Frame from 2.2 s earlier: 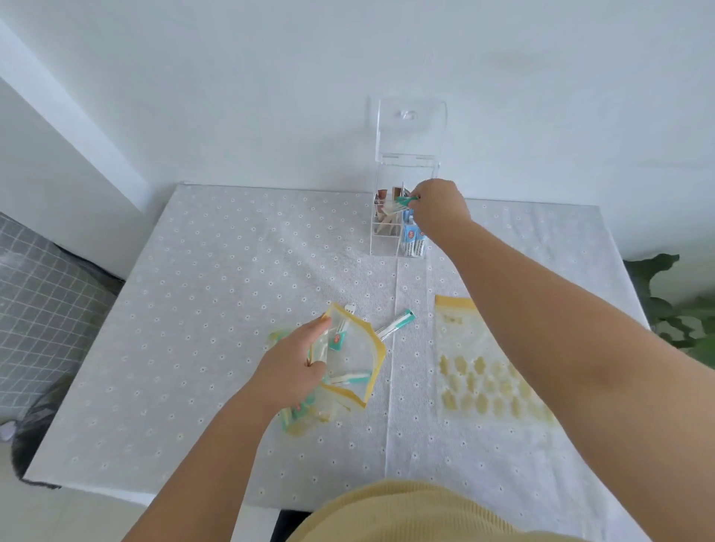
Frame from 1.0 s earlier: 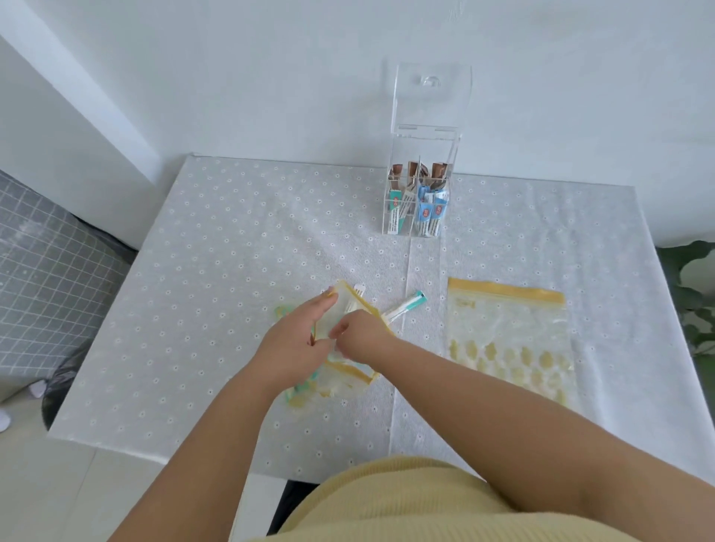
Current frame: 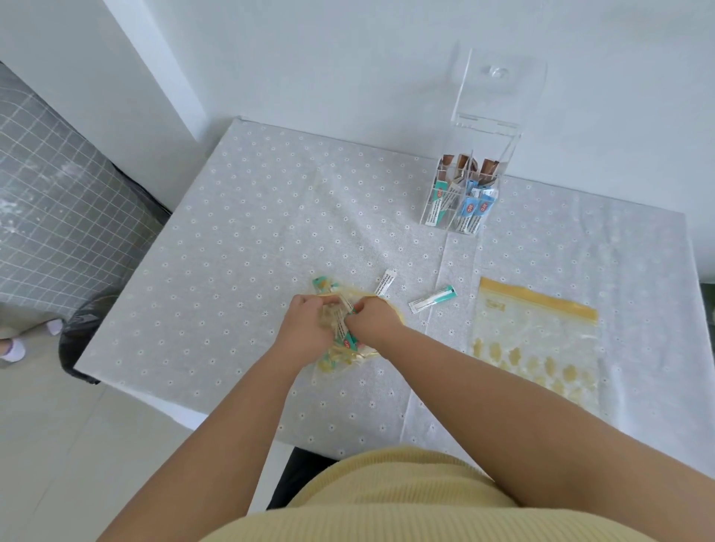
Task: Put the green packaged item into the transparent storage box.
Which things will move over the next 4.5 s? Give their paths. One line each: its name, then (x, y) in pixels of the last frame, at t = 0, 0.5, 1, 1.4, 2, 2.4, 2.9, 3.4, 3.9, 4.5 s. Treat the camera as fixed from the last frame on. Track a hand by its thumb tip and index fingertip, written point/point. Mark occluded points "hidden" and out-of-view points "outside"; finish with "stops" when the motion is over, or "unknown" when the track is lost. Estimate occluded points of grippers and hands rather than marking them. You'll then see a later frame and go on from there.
clear zip bag with yellow seal: (344, 330) (350, 328) (362, 326) (367, 322) (379, 315) (382, 313) (380, 311) (373, 317) (373, 318) (369, 324)
bunch of green and white sachets: (344, 327) (354, 323) (367, 313) (382, 308) (401, 285) (472, 156) (447, 203) stops
left hand: (325, 329)/(339, 298) (337, 320)/(345, 291) (352, 326)/(358, 288) (354, 313)/(352, 281) (357, 311)/(358, 282) (359, 309)/(362, 282) (358, 306)/(362, 280) (354, 320)/(363, 281) (356, 324)/(361, 287) (357, 328)/(359, 295)
right hand: (349, 318)/(349, 321) (356, 326)/(359, 324) (373, 311)/(372, 321) (388, 303)/(382, 295) (417, 278)/(414, 272) (485, 142)/(478, 136) (467, 175)/(452, 168) (398, 300)/(391, 303) (377, 338)/(389, 304) (386, 339)/(390, 335)

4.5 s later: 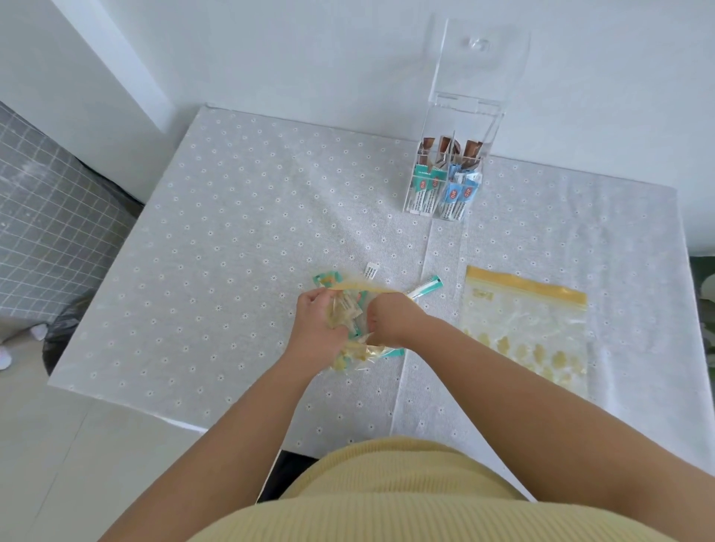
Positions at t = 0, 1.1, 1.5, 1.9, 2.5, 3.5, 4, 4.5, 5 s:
clear zip bag with yellow seal: (352, 322) (355, 319) (364, 313) (367, 312) (370, 314) (367, 313) (356, 311) (360, 317) (357, 317)
bunch of green and white sachets: hidden (363, 305) (394, 282) (433, 188) (439, 137) (426, 191) stops
left hand: (340, 327)/(341, 291) (341, 322)/(342, 280) (338, 318)/(342, 274) (343, 313)/(347, 275) (347, 316)/(353, 277) (344, 315)/(350, 278) (343, 319)/(343, 274) (344, 325)/(345, 281) (345, 324)/(346, 279)
right hand: (371, 336)/(375, 331) (376, 309)/(376, 302) (414, 275)/(411, 271) (448, 189)/(458, 180) (457, 119)/(457, 110) (435, 161)/(438, 139) (372, 310)/(365, 313) (389, 314)/(382, 303) (358, 314)/(378, 322)

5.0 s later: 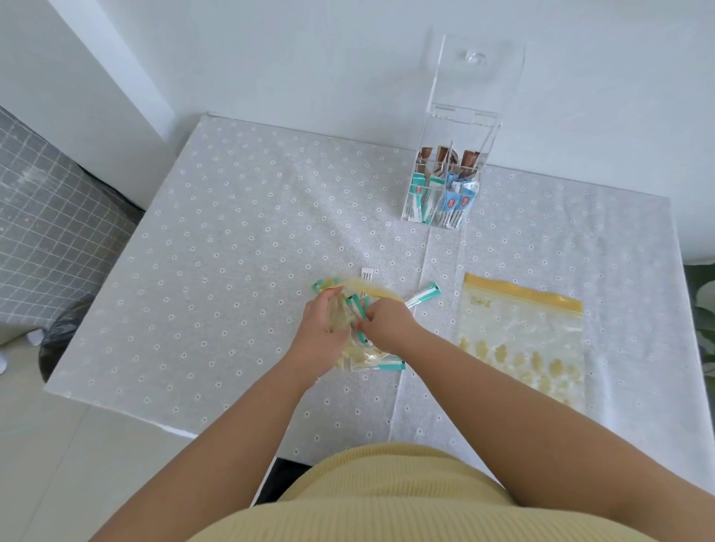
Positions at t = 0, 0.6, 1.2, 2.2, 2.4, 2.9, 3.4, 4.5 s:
clear zip bag with yellow seal: (355, 324) (360, 323) (365, 321) (363, 311) (366, 311) (365, 310) (366, 322) (367, 335)
bunch of green and white sachets: (359, 314) (364, 307) (383, 309) (425, 196) (423, 197) stops
left hand: (343, 331)/(344, 286) (349, 333)/(352, 288) (344, 327)/(346, 279) (341, 327)/(346, 278) (344, 326)/(350, 278) (342, 321)/(348, 275) (347, 331)/(356, 282) (351, 344)/(363, 297)
right hand: (356, 322)/(375, 330) (369, 320)/(368, 326) (397, 315)/(390, 311) (438, 172)/(427, 182) (431, 177)/(426, 180) (417, 200)/(401, 208) (376, 316)/(382, 322) (383, 315)/(387, 326)

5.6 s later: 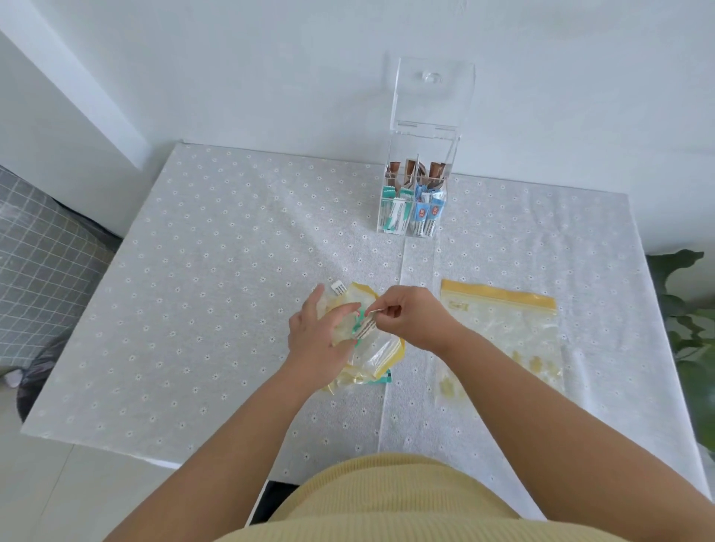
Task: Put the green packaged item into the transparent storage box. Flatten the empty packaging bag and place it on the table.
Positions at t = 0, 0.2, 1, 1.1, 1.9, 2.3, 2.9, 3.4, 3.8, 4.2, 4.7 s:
clear zip bag with yellow seal: (362, 341) (362, 339) (363, 338) (361, 336) (353, 334) (352, 331) (351, 333) (348, 329) (350, 321) (369, 336) (419, 348)
green and white sachet: (364, 323) (363, 320) (377, 306) (393, 267) (392, 207) (391, 214) (391, 214) (391, 214) hidden hidden hidden
left hand: (345, 342)/(363, 305) (366, 328)/(365, 316) (377, 343)/(367, 331) (372, 342)/(364, 326) (358, 336)/(356, 322) (358, 327)/(357, 318) (356, 329)/(355, 316) (335, 317)/(333, 288) (326, 301)/(293, 281) (340, 304)/(324, 291) (359, 318)/(373, 316)
right hand: (378, 315)/(368, 313) (371, 306)/(364, 308) (378, 307)/(373, 296) (393, 269)/(390, 258) (390, 186)/(385, 186) (385, 191)/(382, 185) (405, 206)/(381, 185) (365, 340)/(364, 317) (391, 343)/(397, 349) (427, 331)/(443, 340) (449, 329)/(446, 313)

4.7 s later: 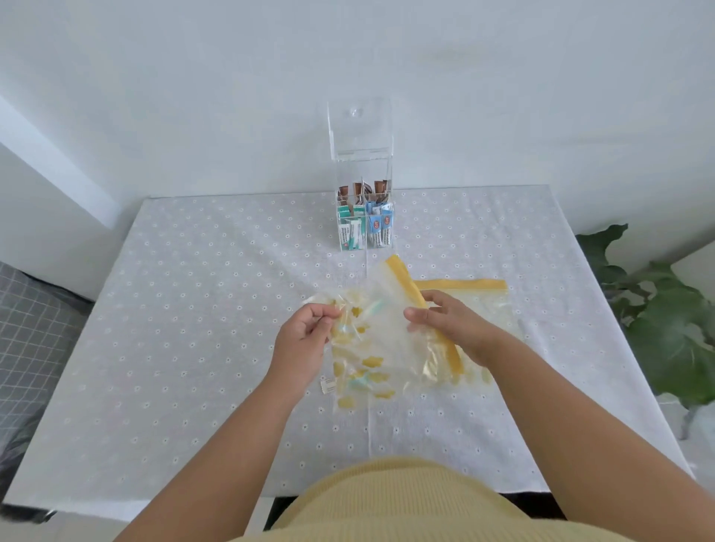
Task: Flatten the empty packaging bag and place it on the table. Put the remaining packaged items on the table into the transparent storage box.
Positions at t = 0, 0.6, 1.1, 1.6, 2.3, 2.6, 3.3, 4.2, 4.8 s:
clear zip bag with yellow seal: (385, 335) (415, 345) (432, 341) (418, 320) (413, 339) (412, 338) (423, 339) (455, 333) (455, 328)
green and white sachet: (346, 382) (346, 382) (346, 382) (346, 382) (346, 382) (346, 382) (346, 382) (354, 378) (324, 337)
left hand: (329, 320)/(340, 314) (338, 329)/(345, 302) (370, 338)/(374, 329) (381, 337)/(368, 309) (409, 391)/(401, 369) (411, 391)/(395, 368) (376, 352)/(373, 339) (351, 386)/(350, 367) (332, 342)/(322, 343)
right hand: (405, 311)/(405, 303) (436, 291)/(466, 315) (468, 292)/(472, 312) (474, 337)/(464, 327) (441, 358)/(466, 337) (423, 384)/(451, 336) (459, 367)/(467, 343) (450, 327)/(433, 321) (375, 307)/(371, 298)

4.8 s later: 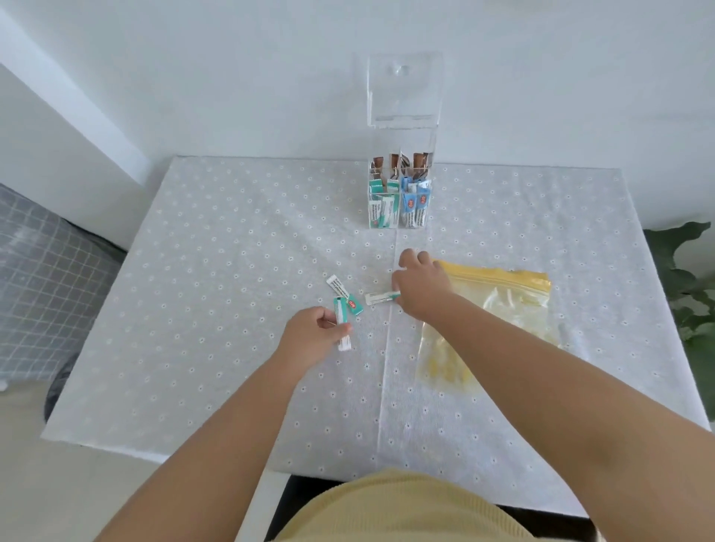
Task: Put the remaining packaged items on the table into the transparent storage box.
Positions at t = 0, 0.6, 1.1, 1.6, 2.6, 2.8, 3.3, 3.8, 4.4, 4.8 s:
green and white sachet: (383, 297) (398, 281) (415, 282) (417, 277) (403, 169) (398, 172) (392, 182) (391, 196) hidden hidden
green and white sachet: (344, 294) (352, 293) (359, 297) (366, 293) (379, 174) (380, 179) (382, 187) (382, 200) hidden hidden
green and white sachet: (342, 324) (339, 286) (349, 285) (359, 278) (375, 144) (378, 146) (382, 152) (382, 166) hidden hidden
left hand: (351, 327)/(340, 326) (346, 277)/(324, 279) (340, 280)/(340, 278) (345, 273)/(349, 275) (367, 156)/(373, 156) (369, 163)/(375, 163) (371, 176)/(378, 170) (377, 181)/(378, 179) (392, 205)/(382, 184) (386, 200)/(380, 197)
right hand: (401, 294)/(397, 283) (390, 284)/(400, 281) (404, 290)/(410, 286) (406, 282)/(412, 281) (407, 171)/(398, 174) (402, 173)/(391, 176) (395, 180)/(397, 179) (399, 180)/(398, 178) (394, 206)/(391, 177) (404, 197)/(391, 193)

